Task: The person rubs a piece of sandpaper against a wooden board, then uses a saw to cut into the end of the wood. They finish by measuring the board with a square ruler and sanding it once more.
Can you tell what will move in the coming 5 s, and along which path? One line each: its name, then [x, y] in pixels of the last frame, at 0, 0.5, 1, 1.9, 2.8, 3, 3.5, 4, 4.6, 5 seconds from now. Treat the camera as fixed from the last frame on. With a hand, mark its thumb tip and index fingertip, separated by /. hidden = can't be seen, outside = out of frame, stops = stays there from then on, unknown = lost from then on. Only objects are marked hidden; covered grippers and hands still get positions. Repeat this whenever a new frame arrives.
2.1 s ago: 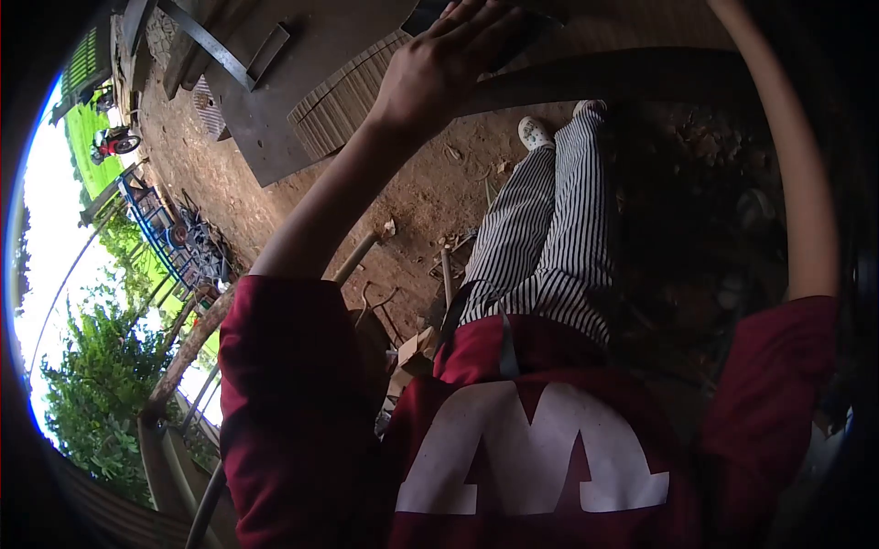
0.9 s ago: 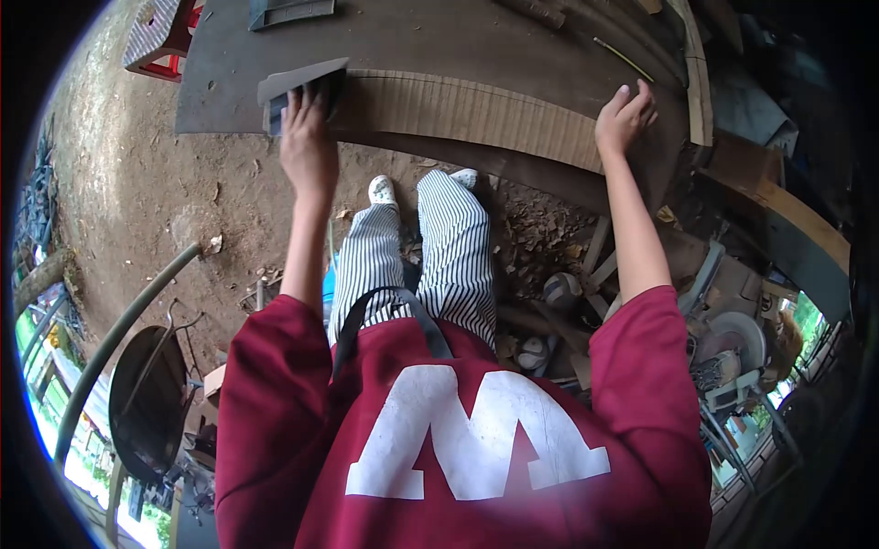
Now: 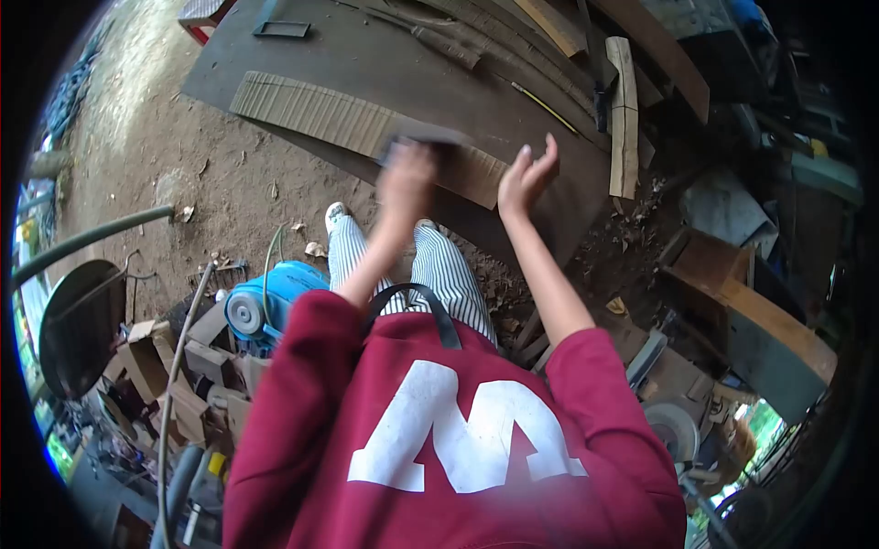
folded dark sandpaper: [426, 144] [321, 132] [518, 199] [326, 121] [292, 81] [240, 72] [231, 78] [341, 103] [306, 100] [211, 88]
wooden board with saw marks: [364, 128] [364, 128] [364, 128] [293, 103] [318, 107] [313, 108] [308, 105] [296, 102] [302, 106] [306, 109]
left hand: [415, 176]/[422, 159] [342, 158]/[352, 136] [503, 229]/[517, 206] [329, 140]/[335, 118] [296, 103]/[304, 84] [263, 81]/[265, 77] [254, 78]/[245, 73] [347, 118]/[341, 106] [311, 125]/[310, 111] [226, 95]/[230, 97]
right hand: [528, 153]/[552, 143] [569, 275]/[582, 265] [526, 227]/[557, 176] [436, 185]/[461, 138] [433, 185]/[463, 135] [434, 186]/[463, 137] [433, 185]/[474, 125] [435, 186]/[465, 136] unknown

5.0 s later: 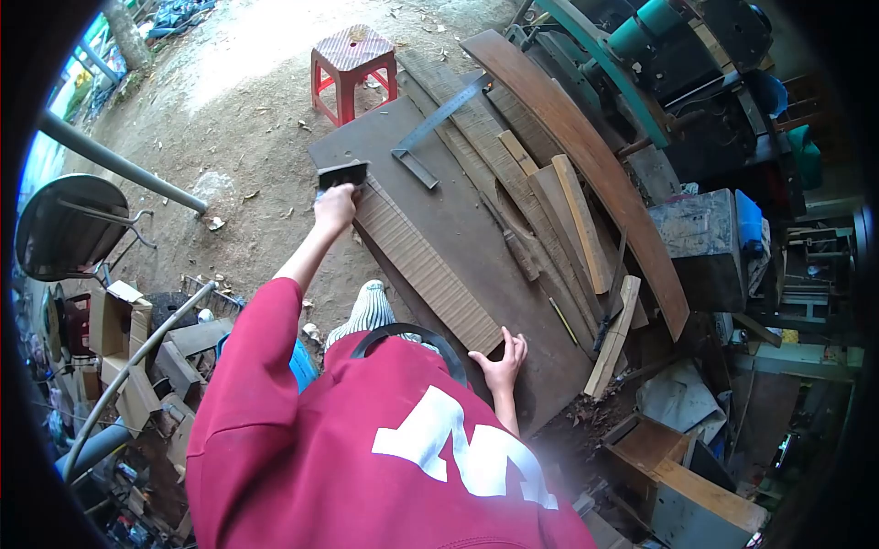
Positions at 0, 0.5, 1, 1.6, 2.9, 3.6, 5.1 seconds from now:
folded dark sandpaper: [342, 178] [473, 314] [408, 243] [379, 240] [400, 232] [407, 240] [452, 317]
wooden board with saw marks: [413, 259] [413, 255] [432, 277] [440, 283] [444, 285] [446, 288] [439, 282]
left hand: [351, 196]/[352, 198] [468, 332]/[480, 316] [418, 270]/[424, 249] [394, 264]/[391, 260] [402, 255]/[393, 256] [414, 267]/[404, 264] [454, 339]/[457, 327]
right hand: [472, 355]/[505, 329] [473, 353]/[504, 333] [475, 357]/[504, 339] [476, 358]/[520, 337] stops

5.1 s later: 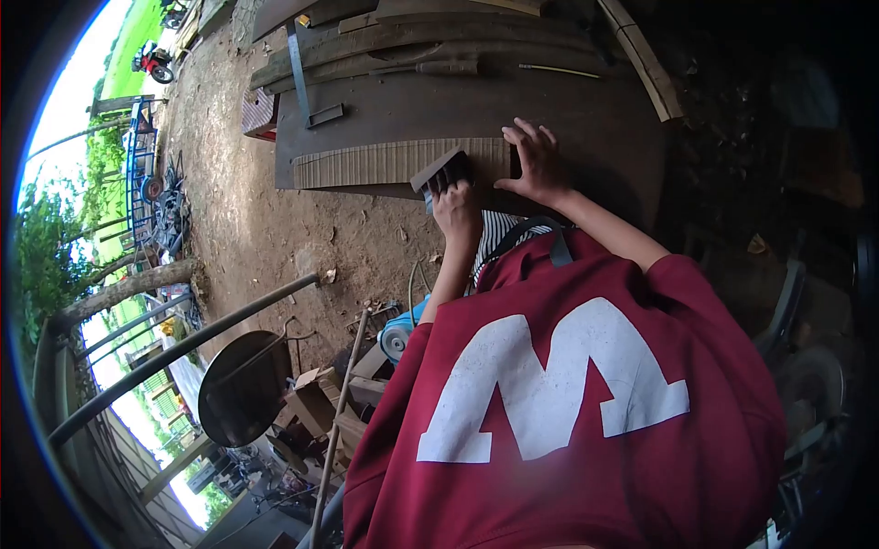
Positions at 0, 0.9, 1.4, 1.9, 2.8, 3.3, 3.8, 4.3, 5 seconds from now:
folded dark sandpaper: [442, 173] [416, 163] [417, 170] [419, 158] [418, 164] [439, 166] [359, 177] [365, 159] [489, 142]
wooden board with saw marks: [398, 162] [396, 161] [391, 160] [392, 161] [397, 162] [408, 163] [398, 162] [355, 179] [340, 187]
left hand: [465, 188]/[459, 176] [442, 183]/[443, 151] [439, 186]/[439, 158] [439, 177]/[440, 155] [439, 183]/[439, 159] [460, 187]/[468, 168] [389, 183]/[391, 180] [371, 177]/[375, 165] [497, 155]/[493, 145]

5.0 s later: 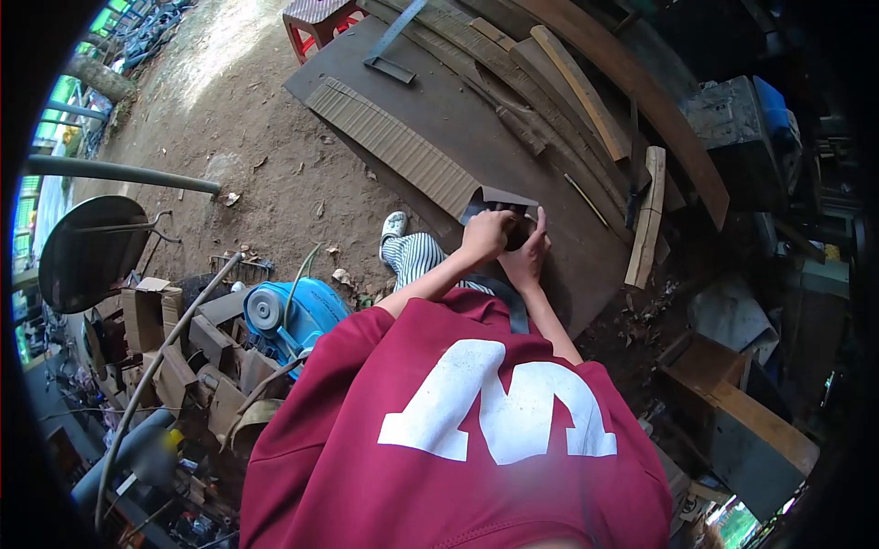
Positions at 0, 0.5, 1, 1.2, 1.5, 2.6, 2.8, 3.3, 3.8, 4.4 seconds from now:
folded dark sandpaper: [500, 207] [535, 219] [563, 228] stops
wooden board with saw marks: [407, 154] [430, 179] [430, 179] [430, 179] [430, 179] [392, 122] [394, 128] [387, 124] [400, 86] [408, 73]
left hand: [507, 226]/[509, 216] [515, 247]/[517, 220] [152, 484]/[59, 415] unknown
right hand: [489, 242]/[540, 210] [542, 243]/[555, 234] [830, 345]/[841, 320] [816, 406]/[829, 386] unknown

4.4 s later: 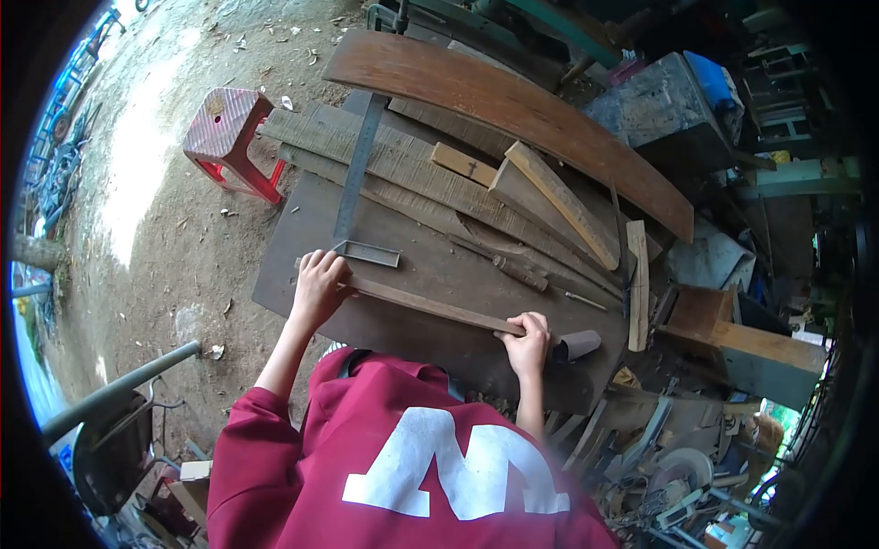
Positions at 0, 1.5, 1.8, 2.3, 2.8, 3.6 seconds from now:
wooden board with saw marks: [423, 305] [424, 295] [426, 297] [427, 292] [427, 291] [427, 284]
left hand: [355, 292]/[343, 273] [355, 280]/[342, 261] [354, 281]/[340, 263] [355, 279]/[343, 260] stops
right hand: [501, 333]/[514, 325] [505, 325]/[514, 317] [505, 324]/[515, 316] [507, 317]/[515, 309] [508, 316]/[516, 307] [511, 304]/[518, 294]

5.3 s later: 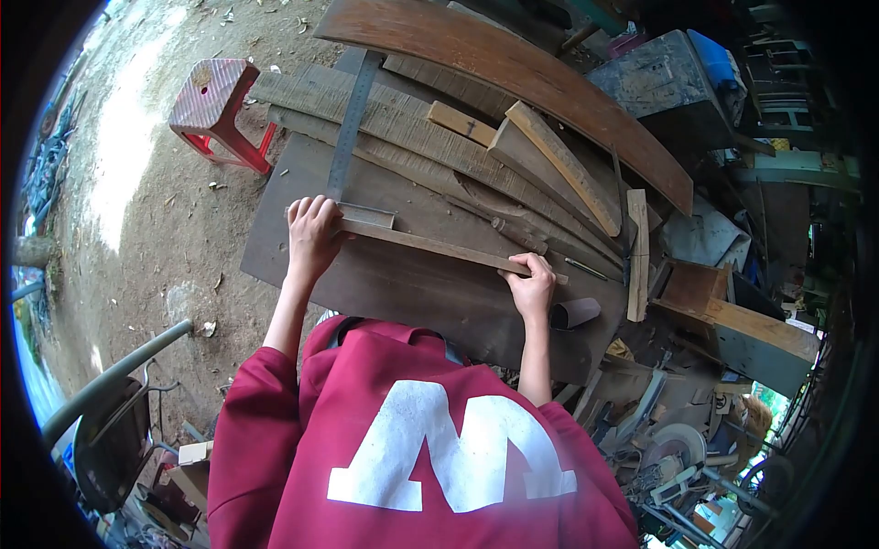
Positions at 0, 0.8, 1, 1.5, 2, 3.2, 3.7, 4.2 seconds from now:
wooden board with saw marks: [426, 244] [423, 244] [425, 244] [439, 251] [433, 269] [421, 301] [436, 269] [432, 266]
left hand: [349, 232]/[336, 216] [348, 232]/[335, 216] [349, 232]/[336, 216] [348, 239]/[337, 225] [336, 274]/[333, 263] [335, 288]/[335, 272] [344, 253]/[341, 245] [345, 249]/[341, 246]
right hand: [505, 270]/[516, 262] [504, 270]/[516, 258] [505, 269]/[516, 253] [511, 277]/[516, 266] [499, 309]/[503, 291] [500, 326]/[508, 310] [523, 298]/[526, 284] [517, 294]/[520, 281]

